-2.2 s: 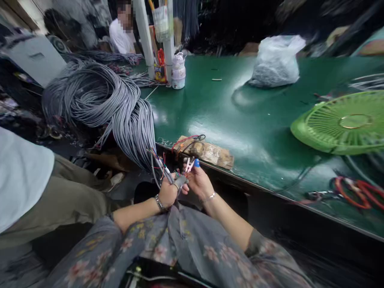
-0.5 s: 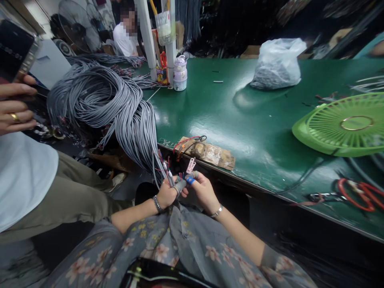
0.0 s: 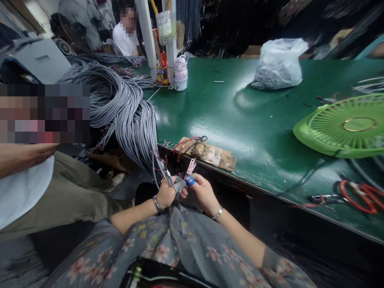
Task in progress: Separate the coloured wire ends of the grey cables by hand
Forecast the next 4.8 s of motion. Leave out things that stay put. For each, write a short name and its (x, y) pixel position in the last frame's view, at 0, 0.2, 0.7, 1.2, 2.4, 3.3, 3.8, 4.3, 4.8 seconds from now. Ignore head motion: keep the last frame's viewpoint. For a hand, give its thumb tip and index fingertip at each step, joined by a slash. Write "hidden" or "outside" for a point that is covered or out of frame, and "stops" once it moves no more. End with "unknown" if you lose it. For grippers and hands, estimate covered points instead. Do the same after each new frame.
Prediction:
bunch of grey cables with coloured wire ends: (170, 179) (168, 178) (171, 180) (169, 179) (173, 178) (163, 176) (163, 178) stops
left hand: (188, 180)/(185, 188) (187, 179)/(184, 187) (191, 184)/(186, 190) (187, 179)/(185, 189) (192, 178)/(189, 187) (180, 180)/(179, 182) (180, 180)/(179, 183) (182, 181)/(179, 189) (182, 182)/(180, 191)
right hand: (186, 178)/(188, 182) (186, 179)/(189, 183) (186, 180)/(187, 182) (187, 181)/(188, 183) (192, 160)/(187, 164) (185, 171)/(184, 176) (194, 184)/(193, 182) (181, 181)/(181, 183) (179, 179)/(182, 183)

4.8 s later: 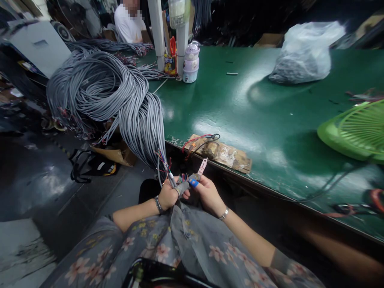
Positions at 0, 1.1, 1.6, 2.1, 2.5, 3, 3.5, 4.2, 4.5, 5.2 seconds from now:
bunch of grey cables with coloured wire ends: (172, 180) (169, 178) (176, 182) (173, 180) (174, 180) (183, 182) (179, 182) (182, 178) (183, 177) (179, 179)
left hand: (192, 182)/(188, 191) (189, 181)/(187, 187) (197, 188)/(190, 193) (193, 179)/(189, 185) (194, 180)/(189, 185) (204, 193)/(194, 195) (201, 185)/(194, 191) (205, 180)/(201, 185) (205, 180)/(201, 185) (200, 179)/(197, 185)
right hand: (189, 180)/(191, 183) (196, 174)/(194, 178) (191, 182)/(191, 184) (196, 186)/(198, 190) (202, 184)/(197, 184) (195, 186)/(197, 186) (198, 183)/(199, 186) unknown

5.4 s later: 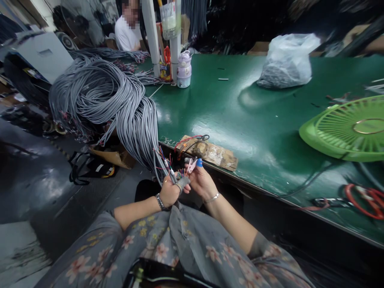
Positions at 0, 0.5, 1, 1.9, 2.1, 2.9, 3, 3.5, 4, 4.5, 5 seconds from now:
bunch of grey cables with coloured wire ends: (172, 177) (170, 177) (171, 178) (176, 179) (165, 176) (168, 178) (166, 177) (166, 175) (163, 172) (171, 174) (174, 175)
left hand: (191, 176)/(188, 184) (189, 178)/(187, 185) (189, 183)/(185, 185) (187, 185)/(186, 179) (182, 180)/(180, 186) (187, 183)/(183, 192) (185, 182)/(182, 189) (185, 180)/(180, 186) (184, 179)/(179, 185) (190, 178)/(185, 184) (194, 180)/(186, 185)
right hand: (194, 158)/(187, 164) (199, 157)/(189, 165) (199, 174)/(194, 175) (199, 175)/(196, 181) (197, 177)/(196, 179) (184, 182)/(184, 182) (184, 183)/(185, 183) (183, 182)/(184, 177) (198, 170)/(187, 175) (198, 161)/(188, 166) (193, 158)/(188, 164)

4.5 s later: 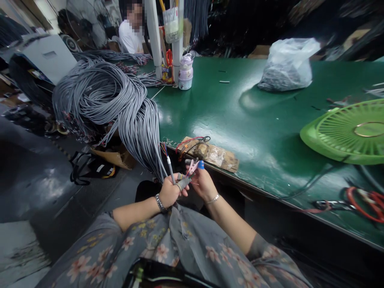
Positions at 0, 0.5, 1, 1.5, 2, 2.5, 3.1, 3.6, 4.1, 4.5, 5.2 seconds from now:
bunch of grey cables with coloured wire ends: (172, 175) (175, 176) (167, 173) (173, 169) (178, 169) (171, 173) (171, 170) (172, 169) (172, 170) (172, 175) (174, 178)
right hand: (199, 162)/(189, 167) (195, 159)/(189, 165) (200, 162)/(188, 164) (196, 160)/(188, 163) (193, 160)/(189, 165) (196, 162)/(189, 165) (197, 162)/(190, 168) (197, 163)/(189, 164) (195, 162)/(189, 163) (202, 164)/(189, 166) (185, 179)/(187, 180)

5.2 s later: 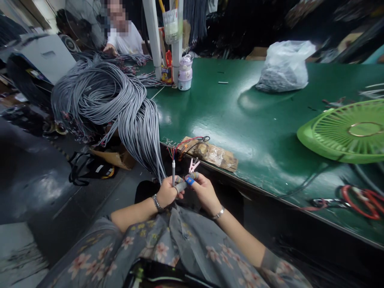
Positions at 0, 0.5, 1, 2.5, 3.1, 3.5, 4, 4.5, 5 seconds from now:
bunch of grey cables with coloured wire ends: (173, 178) (169, 176) (173, 177) (170, 174) (175, 171) stops
left hand: (191, 184)/(182, 187) (186, 177)/(183, 185) (191, 183)/(183, 186) (186, 176)/(181, 184) (193, 172)/(186, 181) (193, 176)/(186, 185) (190, 172)/(184, 181) (192, 171)/(186, 180) (192, 173)/(184, 183)
right hand: (185, 179)/(187, 180) (186, 179)/(188, 180) (185, 179)/(188, 181) (198, 167)/(194, 172) (194, 157)/(190, 165) (197, 157)/(191, 164) (196, 161)/(188, 164) (196, 158)/(188, 166) (198, 155)/(189, 164)

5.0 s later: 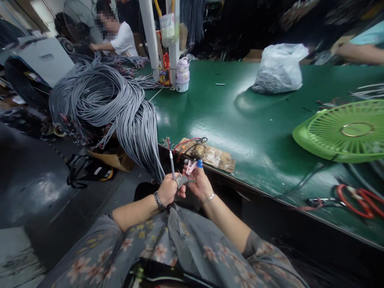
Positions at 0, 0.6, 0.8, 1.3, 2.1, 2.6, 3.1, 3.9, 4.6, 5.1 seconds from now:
bunch of grey cables with coloured wire ends: (173, 173) (171, 173) (172, 172) (172, 174) (171, 176) (173, 179) (165, 176) (169, 177) (167, 176) (172, 174)
left hand: (191, 175)/(183, 184) (187, 175)/(180, 183) (188, 173)/(181, 181) (187, 176)/(180, 184) (187, 181)/(181, 189) (189, 187)/(183, 193) (182, 178)/(179, 185) (185, 182)/(179, 188) (182, 179)/(178, 185) (190, 179)/(184, 186)
right hand: (196, 157)/(187, 165) (194, 164)/(187, 168) (194, 160)/(187, 165) (202, 164)/(186, 168) (191, 179)/(187, 181) (182, 179)/(184, 182) unknown

